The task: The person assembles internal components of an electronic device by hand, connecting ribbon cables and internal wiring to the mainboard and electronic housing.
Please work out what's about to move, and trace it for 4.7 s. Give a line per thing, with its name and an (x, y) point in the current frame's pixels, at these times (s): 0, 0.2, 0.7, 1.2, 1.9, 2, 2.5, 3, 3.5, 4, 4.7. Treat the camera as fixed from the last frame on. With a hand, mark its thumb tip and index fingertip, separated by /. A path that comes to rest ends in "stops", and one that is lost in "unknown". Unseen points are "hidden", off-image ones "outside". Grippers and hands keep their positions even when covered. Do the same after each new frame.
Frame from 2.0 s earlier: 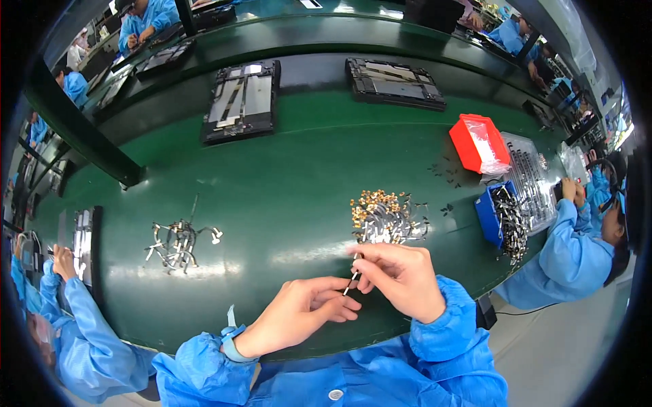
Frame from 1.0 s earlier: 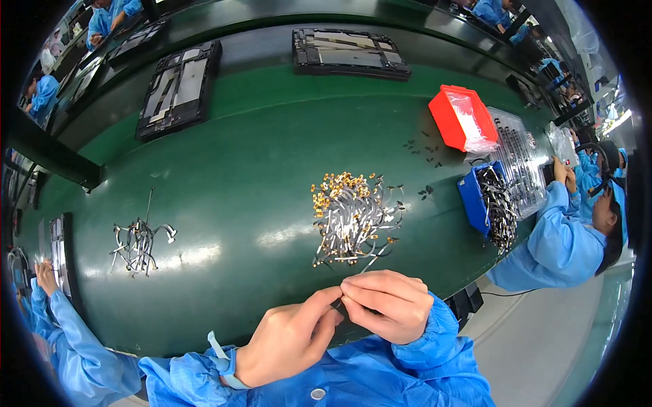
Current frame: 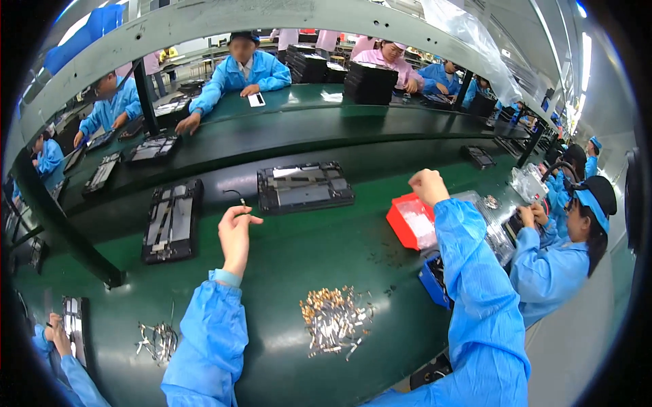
open black tablet housing: (305, 186) (305, 186) (267, 255) (252, 371) (251, 364) stops
thin black ribbon cable: (239, 197) (259, 190) (250, 277) (253, 405) (248, 383) (250, 378) (247, 381) (247, 381) (247, 381) (245, 376) (243, 368)
left hand: (246, 214)/(249, 207) (263, 200)/(265, 194) (266, 349)/(275, 339) outside outside/(236, 401) outside/(238, 404) (240, 405)/(239, 394) (236, 401)/(239, 392) outside/(259, 402) (258, 399)/(255, 390) (260, 394)/(254, 388)
right hand: (415, 185)/(408, 182) (344, 181)/(346, 168) (296, 194)/(283, 168) (265, 325)/(230, 303) (248, 374)/(245, 367) (248, 370)/(246, 364) (248, 372)/(245, 366) (251, 372)/(241, 366) (248, 371)/(240, 365) (248, 365)/(240, 359) (237, 357)/(234, 349)

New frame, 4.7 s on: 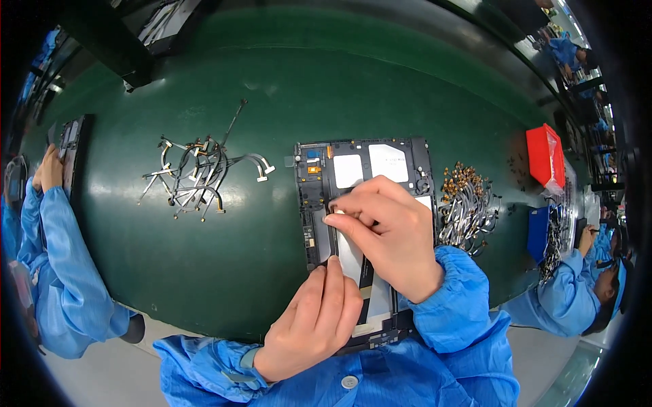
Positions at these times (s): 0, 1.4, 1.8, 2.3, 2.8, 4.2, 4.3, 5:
open black tablet housing: (365, 242) (455, 57) (390, 19) (440, 20) stops
left hand: (341, 291)/(338, 278) (273, 176)/(267, 166) (252, 171)/(252, 159) (443, 268)/(465, 233) (460, 243)/(464, 197) (457, 243)/(455, 222) (457, 243)/(455, 222) (457, 244)/(454, 216)
right hand: (332, 220)/(336, 206) (484, 54)/(487, 40) (415, 9)/(421, 0) (525, 208)/(528, 192) (495, 206)/(499, 195) (486, 210)/(491, 204) (484, 208)/(490, 208) (484, 210)/(490, 202)

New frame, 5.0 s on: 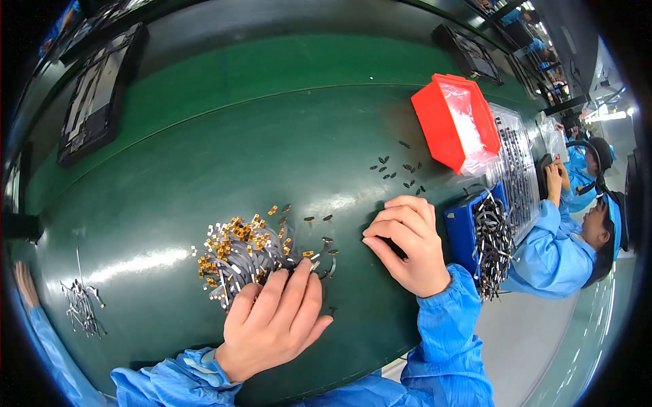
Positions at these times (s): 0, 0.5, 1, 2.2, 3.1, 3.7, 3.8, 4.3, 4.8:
left hand: (324, 314)/(307, 281) (329, 314)/(306, 289) (331, 315)/(308, 294) (283, 291)/(291, 277) (288, 317)/(304, 301) (290, 323)/(307, 306) (296, 320)/(304, 307) (304, 322)/(310, 308) (307, 322)/(311, 309)
right hand: (369, 244)/(369, 235) (320, 259)/(317, 250) (338, 279)/(322, 258) (332, 275)/(321, 263) (380, 258)/(382, 245) (373, 268)/(377, 258) (370, 270)/(374, 261) (342, 304)/(335, 287) (343, 321)/(332, 292)

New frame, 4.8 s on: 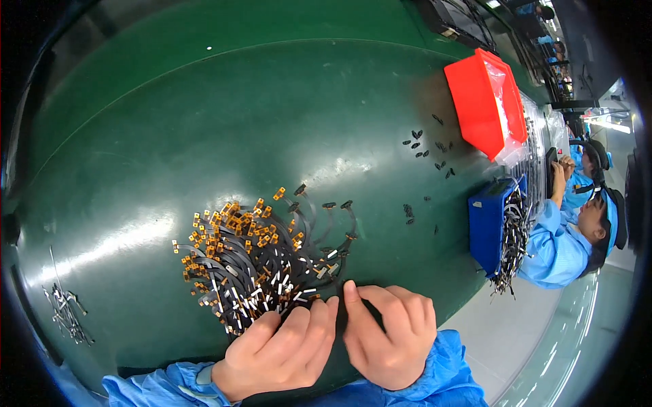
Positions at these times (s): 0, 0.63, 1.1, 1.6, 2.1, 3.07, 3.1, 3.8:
left hand: (317, 323)/(321, 307) (296, 318)/(308, 295) (278, 303)/(296, 276) (284, 297)/(288, 286) (302, 276)/(294, 262) (298, 273)/(293, 269) stops
right hand: (356, 318)/(346, 289) (345, 314)/(335, 287) (348, 287)/(332, 271) (331, 275)/(320, 261) (316, 270)/(312, 258) (333, 261)/(321, 254) (337, 258)/(324, 250) (331, 279)/(315, 263)

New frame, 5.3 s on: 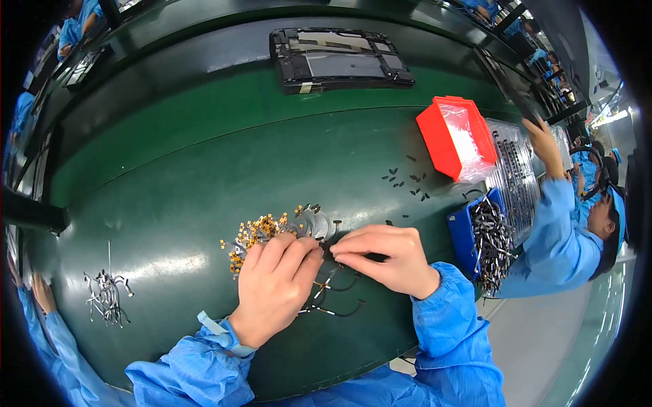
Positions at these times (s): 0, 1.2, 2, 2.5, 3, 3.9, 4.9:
open black tablet housing: (338, 59) (338, 59) (338, 59) (338, 59) (338, 59) (263, 76) (221, 315)
thin black ribbon cable: hidden (332, 252) (379, 246) (367, 225) (379, 261) hidden hidden
left hand: (310, 266)/(317, 254) (328, 279)/(325, 230) (337, 286)/(335, 231) (344, 286)/(339, 231) (361, 293)/(362, 244) (265, 159)/(260, 136) (98, 275)/(93, 274)
right hand: (343, 257)/(337, 248) (343, 252)/(337, 243) (405, 236)/(407, 225) (402, 214)/(400, 207) (389, 232)/(384, 226) (344, 47)/(347, 37) (239, 241)/(196, 211)

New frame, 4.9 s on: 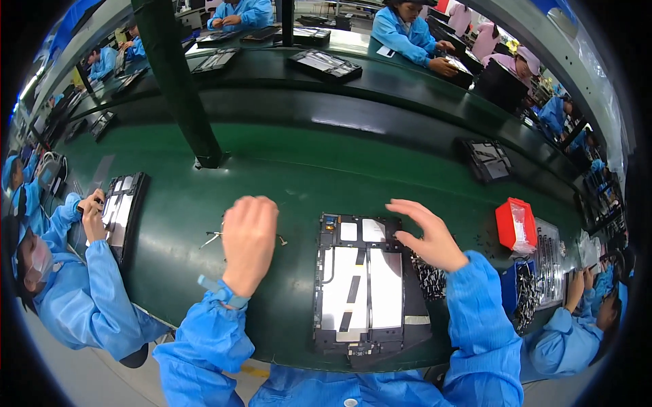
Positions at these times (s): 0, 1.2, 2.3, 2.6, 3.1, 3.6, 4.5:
open black tablet housing: (361, 285) (360, 288) (373, 266) stops
thin black ribbon cable: hidden (286, 280) (371, 294) (386, 306) (403, 321) (414, 321) (370, 307)
left hand: (272, 216)/(272, 211) (255, 276)/(263, 281) (369, 290)/(377, 287) (373, 331)/(384, 322) (390, 340)/(400, 322) (396, 342)/(417, 323) (350, 346)/(362, 323)
right hand: (401, 239)/(387, 212) (409, 320)/(416, 293) (368, 317)/(364, 302) (391, 302)/(390, 284) (404, 334)/(411, 322) (426, 325)/(430, 314) (402, 324)/(384, 306)

